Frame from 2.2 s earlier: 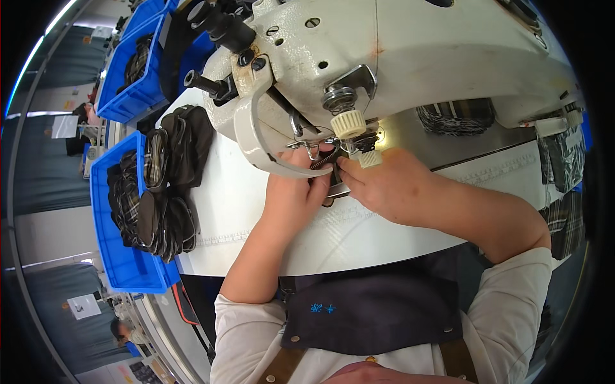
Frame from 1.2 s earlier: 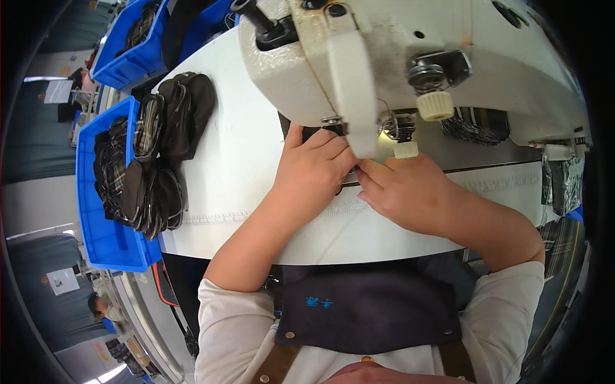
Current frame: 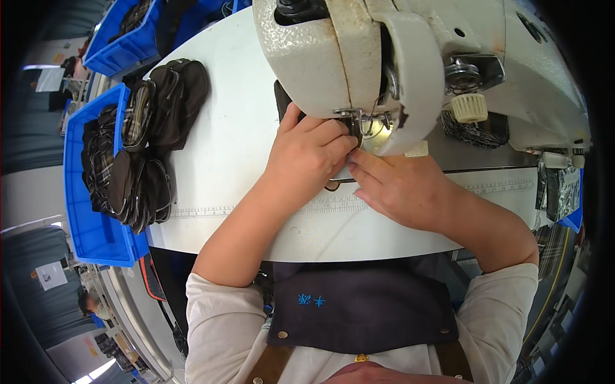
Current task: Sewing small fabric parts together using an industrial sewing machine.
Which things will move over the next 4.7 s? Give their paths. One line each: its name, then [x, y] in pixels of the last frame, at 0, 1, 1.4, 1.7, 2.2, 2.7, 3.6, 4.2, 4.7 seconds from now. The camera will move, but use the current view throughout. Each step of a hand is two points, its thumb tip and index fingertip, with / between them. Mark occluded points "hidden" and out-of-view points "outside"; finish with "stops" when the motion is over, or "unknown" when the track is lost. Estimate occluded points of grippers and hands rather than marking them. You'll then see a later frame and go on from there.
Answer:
dark brown zippered fabric pouch: [317, 125] [314, 119] [311, 107] [306, 107] [302, 108] [303, 110] [298, 107] [298, 112] [298, 114]
left hand: [341, 155]/[350, 142] [341, 158]/[352, 144] [338, 163]/[355, 143] [340, 154]/[354, 131] [338, 149]/[352, 129] [337, 147]/[353, 132] [337, 143]/[349, 125] stops
right hand: [364, 192]/[360, 166] [364, 191]/[360, 166] [372, 193]/[363, 169] [373, 185]/[363, 158] [363, 185]/[350, 159] [361, 191]/[355, 163] [362, 187]/[346, 158] [353, 186]/[350, 161] [355, 184]/[352, 164]

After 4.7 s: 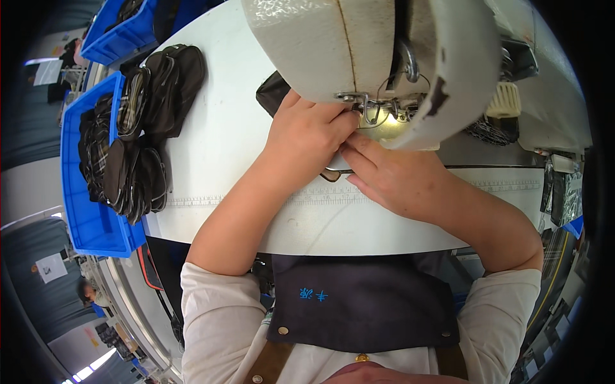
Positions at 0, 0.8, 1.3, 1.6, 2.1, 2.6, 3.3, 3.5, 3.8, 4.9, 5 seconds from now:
dark brown zippered fabric pouch: [298, 100] [302, 122] [311, 125] [320, 125] [311, 131] [307, 130] [307, 131] [307, 130] [309, 127] [307, 116] [308, 116]
left hand: [341, 127]/[353, 117] [353, 147]/[359, 121] [342, 129]/[343, 116] [328, 128]/[326, 122] [334, 154]/[352, 136] [340, 134]/[346, 121] [341, 162]/[358, 145] [343, 161]/[357, 146] [350, 162]/[362, 146] [351, 146]/[359, 127] [350, 150]/[357, 131]
right hand: [357, 175]/[355, 154] [373, 178]/[378, 168] [381, 164]/[364, 142] [377, 166]/[359, 146] [373, 175]/[363, 155] [371, 179]/[356, 154] [381, 191]/[376, 174] [380, 190]/[374, 172] [382, 193]/[378, 175] [387, 170]/[373, 147] [386, 170]/[372, 150]

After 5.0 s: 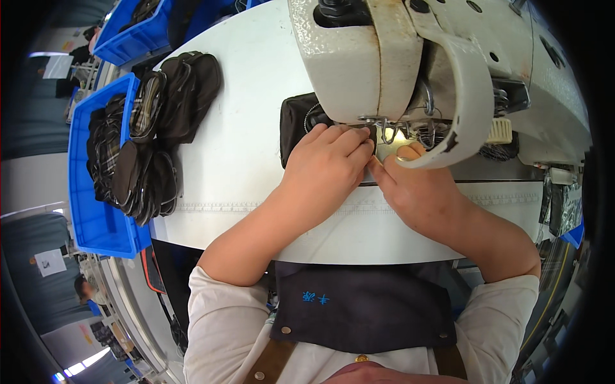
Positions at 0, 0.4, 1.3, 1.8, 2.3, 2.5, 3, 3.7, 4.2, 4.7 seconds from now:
left hand: [359, 164]/[367, 146] [358, 167]/[366, 149] [358, 153]/[367, 137] [350, 154]/[362, 135] [353, 150]/[358, 136] [355, 153]/[360, 134] [351, 154]/[358, 143] [352, 158]/[365, 143] [361, 153]/[368, 136] [360, 148]/[365, 135]
right hand: [392, 184]/[380, 164] [394, 181]/[381, 163] [393, 162]/[379, 142] [397, 166]/[377, 141] [390, 170]/[368, 148] [389, 168]/[369, 148] [386, 174]/[374, 158] [390, 176]/[372, 150] [394, 171]/[379, 146] [390, 168]/[376, 147]

